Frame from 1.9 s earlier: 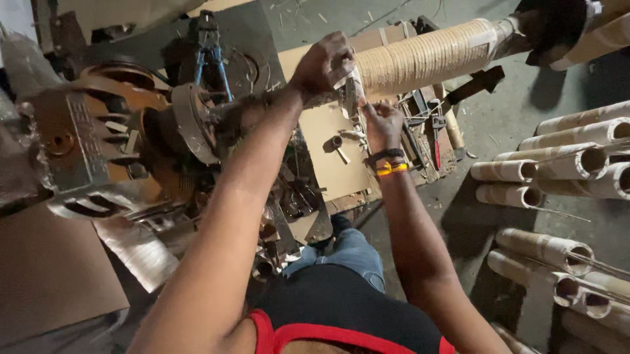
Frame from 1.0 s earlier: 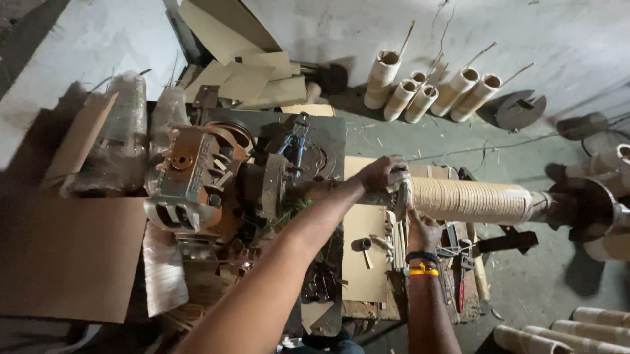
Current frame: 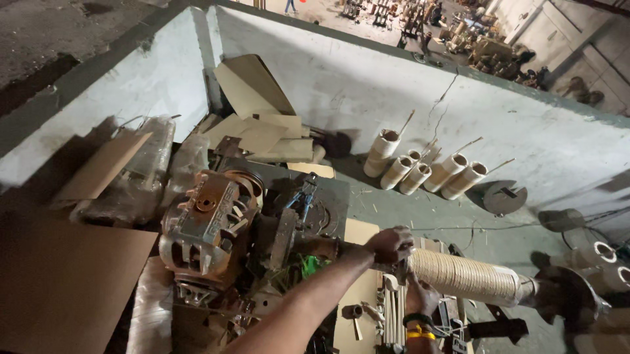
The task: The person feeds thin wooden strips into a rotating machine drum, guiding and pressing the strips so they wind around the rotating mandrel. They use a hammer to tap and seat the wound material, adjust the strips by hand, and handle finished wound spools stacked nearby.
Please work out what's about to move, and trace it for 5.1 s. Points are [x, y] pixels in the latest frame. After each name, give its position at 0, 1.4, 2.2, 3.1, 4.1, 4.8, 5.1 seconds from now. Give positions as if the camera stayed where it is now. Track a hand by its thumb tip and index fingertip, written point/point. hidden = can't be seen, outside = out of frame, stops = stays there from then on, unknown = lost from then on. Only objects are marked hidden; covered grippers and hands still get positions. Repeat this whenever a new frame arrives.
claw hammer: hidden hidden hidden outside outside [417, 214] [414, 237]
white cloth tape: [407, 265] [396, 265] [392, 272] [395, 265] [398, 258] stops
left hand: [412, 252]/[408, 248] [406, 249]/[402, 248] [398, 252]/[398, 251] [397, 228]/[401, 228] [395, 225]/[392, 217] [393, 239]/[376, 231] [394, 237]/[377, 234]
right hand: [409, 265]/[411, 270] [403, 267]/[403, 284] [405, 286]/[402, 300] outside outside [422, 218]/[412, 218] [425, 245]/[419, 248]

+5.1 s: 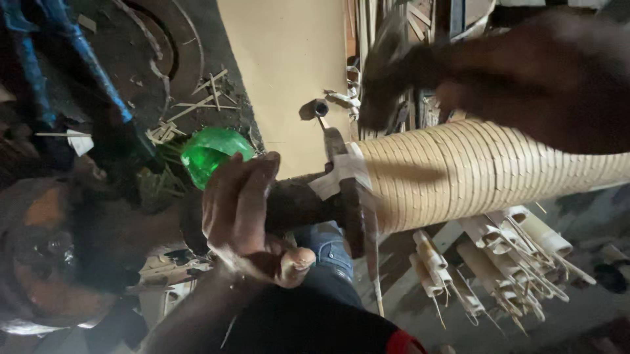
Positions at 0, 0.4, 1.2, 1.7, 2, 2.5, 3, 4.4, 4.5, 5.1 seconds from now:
claw hammer: [399, 69] [457, 104] [418, 183] [511, 190] [478, 225] [434, 215] [444, 248] [423, 275] [418, 247] [468, 342]
long thin tan strip: [375, 270] [375, 270] [375, 270] [375, 270] [375, 270] [375, 270] [384, 282] [378, 286] [379, 288] [382, 311]
left hand: [307, 249]/[272, 157] [308, 253]/[269, 155] [317, 254]/[270, 160] [316, 251]/[274, 157] [321, 246]/[276, 161] [325, 239]/[285, 188] [383, 250]/[398, 254] [377, 241]/[393, 251] [376, 236]/[392, 248] [380, 251]/[381, 243]
right hand: [426, 116]/[411, 98] [455, 164]/[430, 132] [459, 225]/[450, 197] [467, 239]/[472, 211] [480, 249]/[479, 214] [446, 243]/[456, 216] [447, 276]/[474, 255] [439, 293]/[463, 283] [422, 270]/[442, 258] [446, 349]/[468, 328]

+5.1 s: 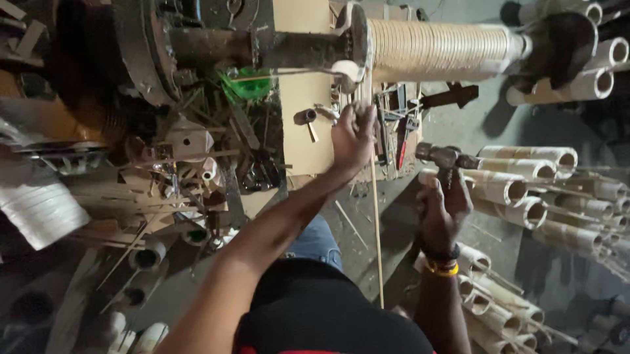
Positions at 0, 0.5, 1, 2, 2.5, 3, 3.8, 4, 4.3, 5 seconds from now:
claw hammer: [447, 165] [427, 209] [446, 145] [435, 25] [407, 25] [396, 37] [398, 39] [438, 21] [392, 39] [410, 140]
long thin tan strip: [375, 197] [374, 213] [372, 216] [366, 206] [370, 205] [374, 211] [364, 204] [366, 204] [368, 206] [368, 182]
left hand: [371, 112]/[370, 114] [367, 106]/[366, 104] [364, 98]/[371, 112] [362, 77]/[371, 90] [362, 72]/[368, 75] [364, 105]/[372, 118] [357, 94]/[369, 112] [360, 88]/[372, 107] [362, 83]/[373, 105] [352, 94]/[365, 99]
right hand: [432, 179]/[445, 157] [418, 220]/[421, 208] [433, 170]/[436, 151] [424, 51]/[432, 22] [404, 45]/[406, 30] [397, 56]/[400, 33] [407, 46]/[409, 31] [410, 47]/[410, 34] [399, 57]/[402, 30] [396, 149]/[406, 137]

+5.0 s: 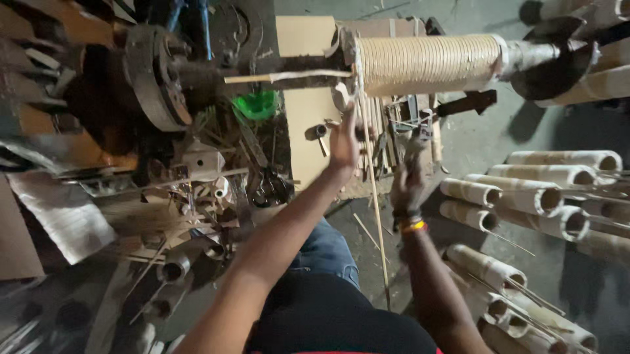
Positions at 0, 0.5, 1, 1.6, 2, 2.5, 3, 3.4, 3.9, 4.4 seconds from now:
claw hammer: [414, 152] [358, 153] [355, 167] stops
long thin tan strip: [375, 197] [365, 173] [371, 171] [378, 190] [375, 178] [374, 165] stops
white cloth tape: [342, 95] [342, 95] [342, 95] [342, 95] [342, 95] [342, 95] [341, 106] [344, 103] [357, 96] [376, 103]
left hand: [354, 110]/[368, 114] [333, 134]/[338, 135] [280, 140]/[282, 134] [255, 162]/[253, 152] [247, 159]/[241, 150] [324, 91]/[337, 74] [329, 100]/[323, 88] [348, 127]/[337, 122] [324, 117]/[319, 99] [378, 99]/[368, 94]
right hand: [403, 162]/[412, 149] [354, 149]/[363, 144] [359, 96]/[354, 97] [364, 114]/[367, 111] [359, 91]/[358, 95] [381, 129]/[363, 130] [346, 127]/[358, 115] [331, 107]/[339, 98] [365, 100]/[367, 97] [390, 93]/[381, 98]

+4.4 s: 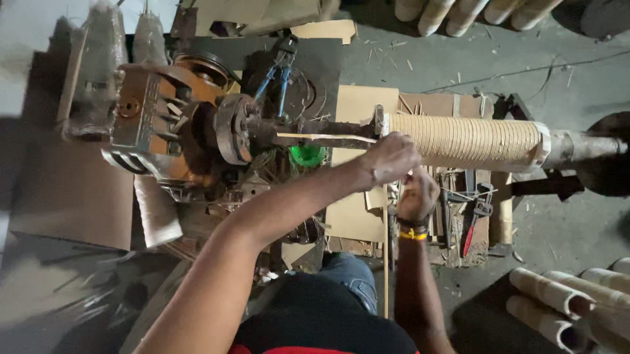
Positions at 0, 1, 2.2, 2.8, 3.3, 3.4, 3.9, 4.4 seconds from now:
white cloth tape: [408, 175] [369, 165] [387, 141] [387, 136] [399, 164] [397, 165] [397, 158] [397, 158]
left hand: [412, 172]/[402, 167] [367, 192]/[376, 185] [407, 184]/[396, 172] [415, 179]/[401, 169] [311, 176]/[312, 167] [284, 181]/[282, 171] [258, 198]/[255, 185] [264, 194]/[260, 178]
right hand: [422, 169]/[413, 171] [322, 165]/[318, 164] [396, 182]/[399, 174] [400, 170]/[408, 157] [402, 167]/[409, 172] [403, 169]/[409, 172] [420, 182]/[431, 178] [411, 171]/[427, 157]

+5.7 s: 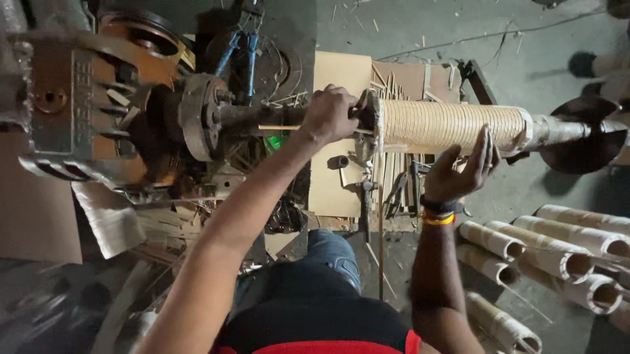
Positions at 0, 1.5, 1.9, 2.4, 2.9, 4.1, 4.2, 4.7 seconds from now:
white cloth tape: [380, 133] [376, 86] [368, 79] [363, 70] [363, 81] [371, 90] [369, 95] [372, 97]
left hand: [351, 118]/[354, 105] [382, 82]/[385, 76] [370, 64]/[365, 59] [366, 62]/[365, 55] [367, 66]/[365, 60] [356, 53]/[350, 42] [353, 54]/[347, 41] [349, 54]/[342, 41]
right hand: [456, 141]/[483, 125] [324, 173]/[329, 161] [271, 110]/[266, 113] [277, 106]/[272, 109] [313, 144]/[310, 147] [403, 74]/[413, 77] [402, 86]/[412, 84] [426, 94]/[431, 85]

